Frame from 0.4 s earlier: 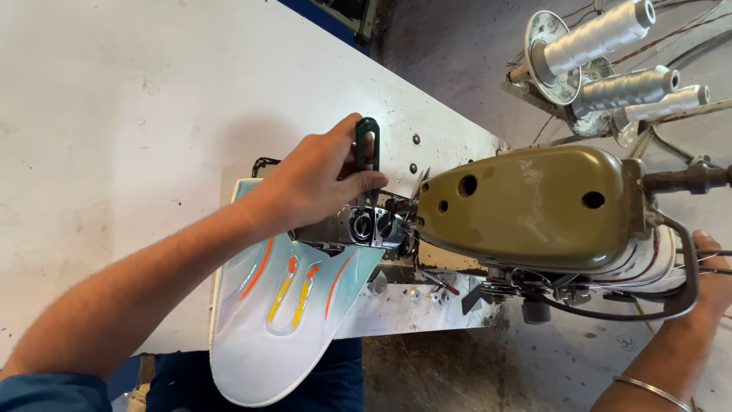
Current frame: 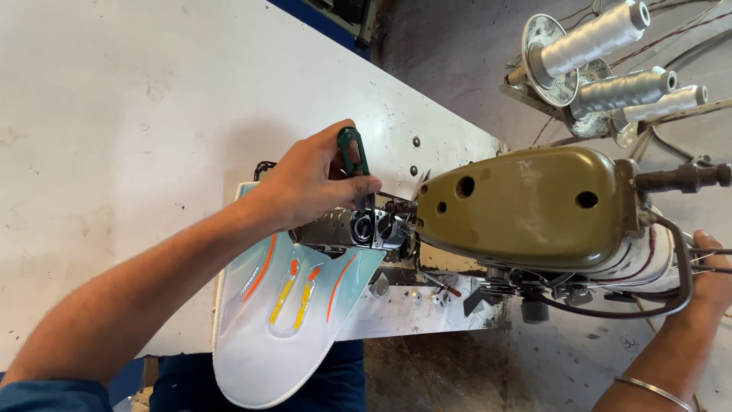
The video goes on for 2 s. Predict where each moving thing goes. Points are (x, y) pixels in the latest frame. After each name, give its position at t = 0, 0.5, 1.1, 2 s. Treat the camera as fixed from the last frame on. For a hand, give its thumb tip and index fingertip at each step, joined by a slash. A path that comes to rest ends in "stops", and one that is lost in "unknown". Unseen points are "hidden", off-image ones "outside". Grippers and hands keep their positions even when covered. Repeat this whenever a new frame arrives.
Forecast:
green thread snips: (356, 164) (360, 156) (360, 165) (344, 217)
left hand: (377, 184)/(350, 171) (385, 181)/(357, 161) (382, 194)/(362, 169) (344, 225)/(356, 210)
right hand: (702, 237)/(690, 233) (699, 239)/(681, 236) (704, 234)/(685, 226) (690, 225)/(673, 229)

